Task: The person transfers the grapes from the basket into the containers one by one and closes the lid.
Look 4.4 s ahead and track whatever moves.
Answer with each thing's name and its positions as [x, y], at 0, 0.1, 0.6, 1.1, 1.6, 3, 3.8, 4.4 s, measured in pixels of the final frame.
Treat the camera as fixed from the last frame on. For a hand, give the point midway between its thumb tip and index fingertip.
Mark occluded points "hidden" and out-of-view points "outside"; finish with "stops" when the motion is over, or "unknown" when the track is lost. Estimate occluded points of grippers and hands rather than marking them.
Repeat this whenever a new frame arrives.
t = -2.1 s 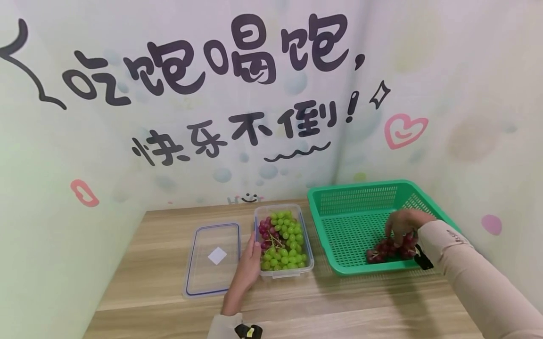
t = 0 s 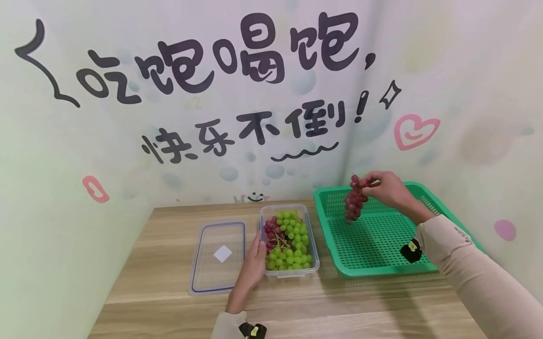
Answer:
bunch of red grapes: [356, 199] [352, 199] [338, 195] [325, 197] [310, 201] [283, 234] [278, 237] [276, 238]
right hand: [360, 190] [357, 189] [343, 185] [329, 186] [314, 189] [286, 217] [277, 222] [278, 227]

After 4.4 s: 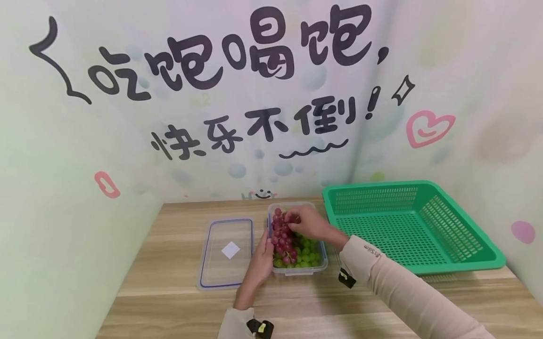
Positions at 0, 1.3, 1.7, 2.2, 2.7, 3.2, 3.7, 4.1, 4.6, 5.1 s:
right hand: [286, 225] [291, 220] [293, 220] [302, 218] [319, 213] [324, 215] [313, 215] [301, 213] [282, 213] [264, 216]

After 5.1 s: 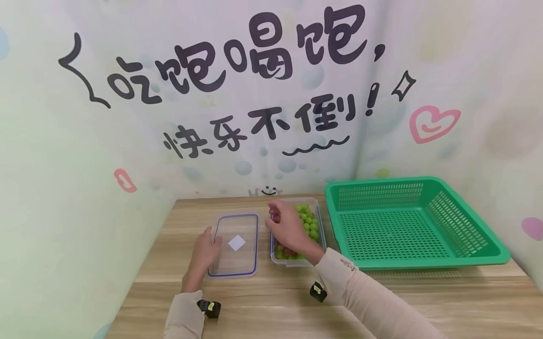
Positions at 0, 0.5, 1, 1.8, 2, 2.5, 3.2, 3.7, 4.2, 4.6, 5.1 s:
clear plastic lid with blue rim: [235, 245] [235, 245] [235, 244] [235, 246] [234, 246] [231, 241] [229, 234] [230, 229] [237, 224] [244, 221] [256, 217]
left hand: [213, 231] [215, 232] [213, 233] [210, 239] [209, 240] [206, 234] [204, 228] [203, 222] [209, 217] [217, 213] [230, 207]
right hand: [266, 210] [244, 230] [247, 238] [252, 239] [251, 238] [249, 231] [249, 226] [252, 220] [260, 213] [268, 208] [279, 203]

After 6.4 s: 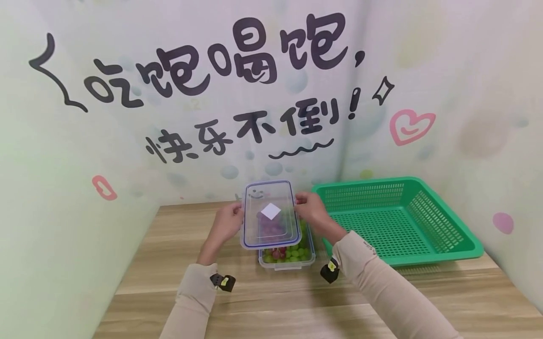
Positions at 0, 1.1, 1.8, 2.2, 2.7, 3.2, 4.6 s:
clear plastic lid with blue rim: [271, 214] [275, 199] [275, 191] [275, 187] [279, 186] [280, 186] [281, 196]
left hand: [244, 206] [244, 194] [244, 190] [245, 188] [248, 190] [249, 191] [253, 200]
right hand: [294, 200] [299, 187] [300, 183] [302, 183] [303, 187] [304, 187] [303, 196]

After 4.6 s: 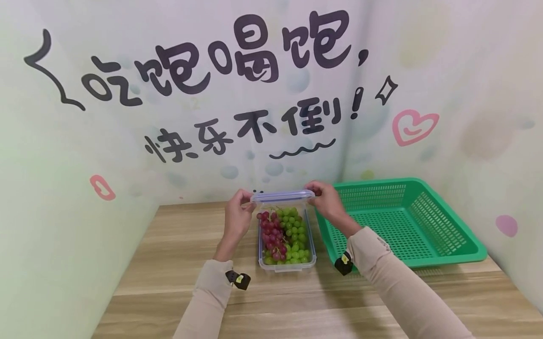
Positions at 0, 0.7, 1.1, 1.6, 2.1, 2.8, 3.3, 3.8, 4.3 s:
clear plastic lid with blue rim: [282, 197] [280, 205] [283, 213] [284, 221] [284, 224] [284, 228] stops
left hand: [254, 201] [255, 206] [259, 214] [260, 222] [255, 212] [261, 215] [262, 217] [264, 218] [265, 223]
right hand: [304, 197] [307, 204] [306, 208] [299, 211] [300, 214] [303, 221] [302, 218] [304, 213] [303, 212]

